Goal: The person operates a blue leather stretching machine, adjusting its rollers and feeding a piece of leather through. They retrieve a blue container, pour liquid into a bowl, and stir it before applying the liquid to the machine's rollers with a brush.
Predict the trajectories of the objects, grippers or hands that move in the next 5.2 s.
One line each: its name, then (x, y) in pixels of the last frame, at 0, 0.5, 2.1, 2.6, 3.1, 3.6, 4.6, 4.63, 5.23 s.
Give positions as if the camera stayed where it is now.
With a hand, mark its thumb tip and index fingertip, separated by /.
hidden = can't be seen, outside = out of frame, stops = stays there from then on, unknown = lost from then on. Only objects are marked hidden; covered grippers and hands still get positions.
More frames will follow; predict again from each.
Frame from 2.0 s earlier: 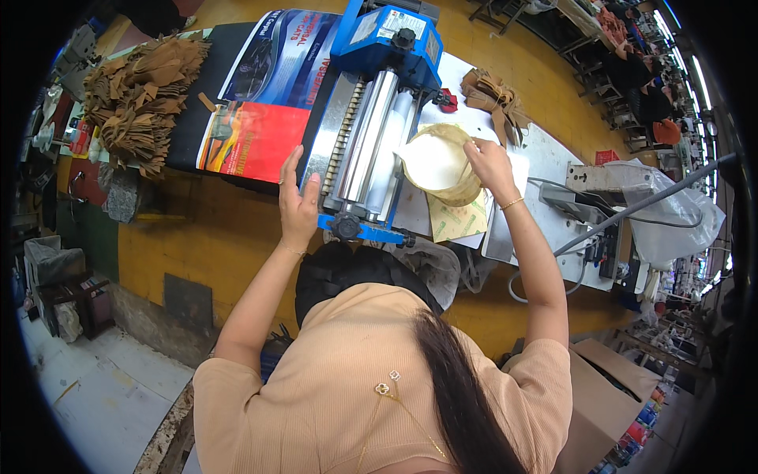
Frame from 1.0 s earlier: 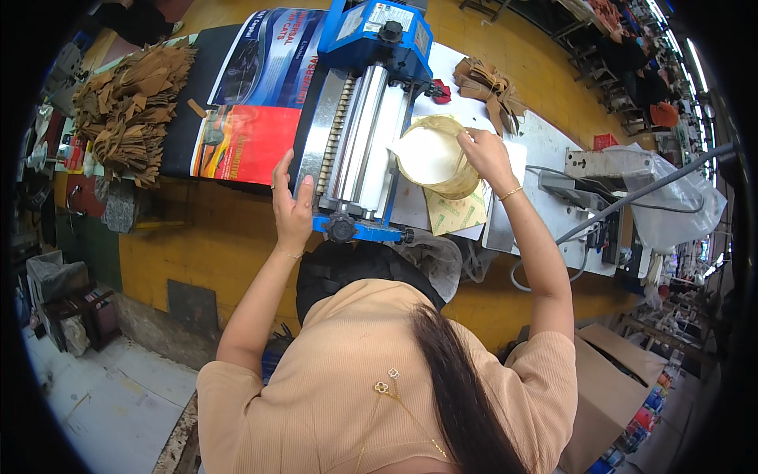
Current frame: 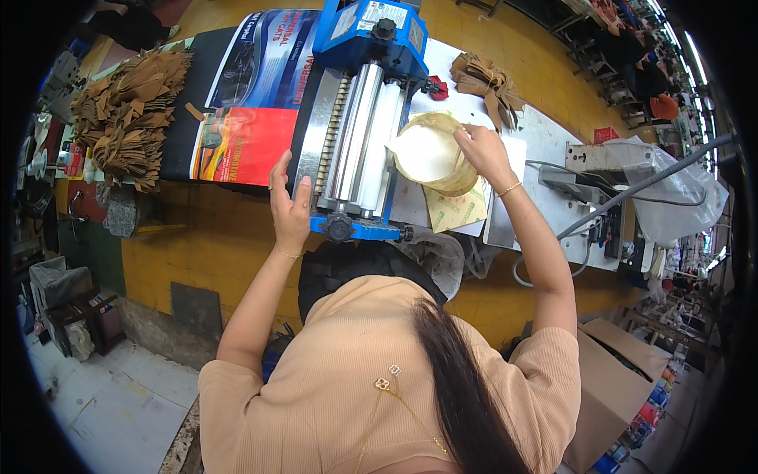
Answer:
yellowish plastic glue pitcher: (436, 153) (435, 153) hidden (436, 152) (435, 152) (436, 153) (437, 154) (438, 154) (453, 146)

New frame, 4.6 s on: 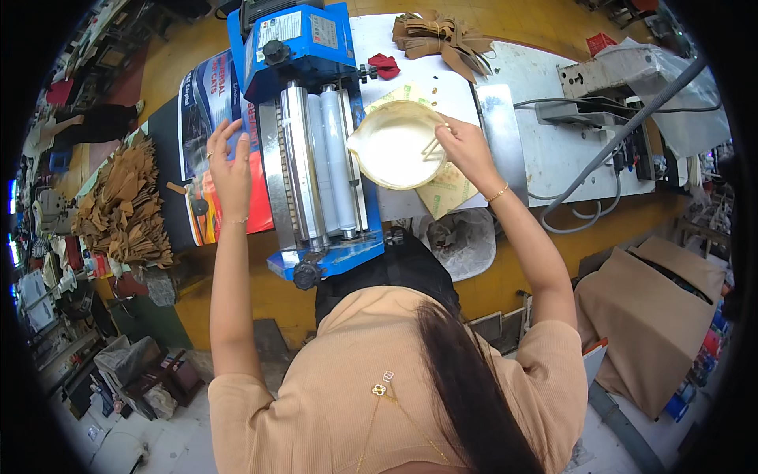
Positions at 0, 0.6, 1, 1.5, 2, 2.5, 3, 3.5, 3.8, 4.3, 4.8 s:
yellowish plastic glue pitcher: (400, 145) (420, 125) (423, 127) (423, 132) (420, 134) (426, 135) (430, 133) (429, 134) (429, 135) (423, 134) (408, 134)
left hand: (244, 137)/(240, 123) (259, 149)/(261, 133) (282, 148)/(285, 122) (296, 147)/(300, 125) (283, 152)/(294, 128) (292, 145)/(300, 123) (297, 144)/(304, 121) (275, 140)/(278, 116) (275, 140)/(262, 111) (266, 152)/(251, 123) (244, 156)/(222, 141)
right hand: (439, 126)/(433, 113) (458, 121)/(454, 112) (460, 119)/(453, 125) (461, 125)/(453, 130) (455, 130)/(450, 122) (461, 125)/(455, 122) (468, 124)/(460, 128) (467, 125)/(457, 126) (466, 127)/(458, 127) (460, 129)/(453, 125) (447, 126)/(442, 113)

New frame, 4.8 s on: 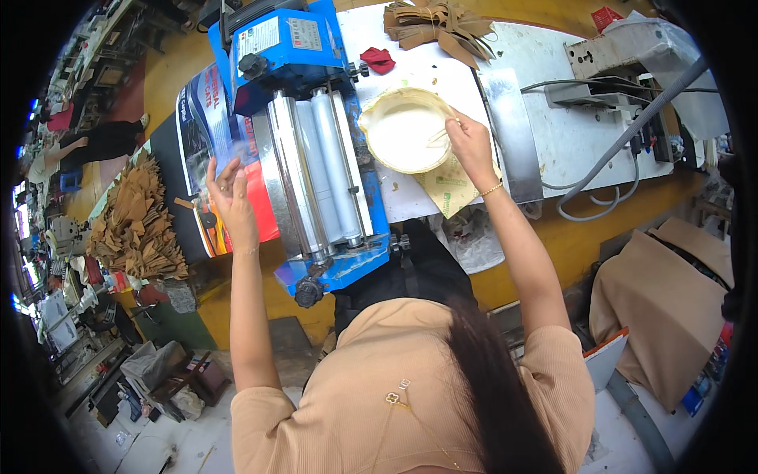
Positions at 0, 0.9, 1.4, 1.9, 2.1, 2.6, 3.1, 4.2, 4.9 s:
yellowish plastic glue pitcher: (409, 132) (402, 130) (400, 137) (401, 140) (403, 140) (403, 142) (401, 146) stops
left hand: (239, 173)/(217, 159) (263, 245)/(242, 233) (271, 241)/(248, 227) (273, 239)/(251, 225) (273, 239)/(250, 225) (272, 238)/(249, 225) stops
right hand: (448, 121)/(443, 106) (424, 99)/(420, 91) (416, 107)/(416, 98) (411, 109)/(414, 105) (412, 111)/(417, 107) (407, 116)/(409, 103) (404, 119)/(417, 120) (399, 122)/(410, 116) (395, 122)/(415, 123)

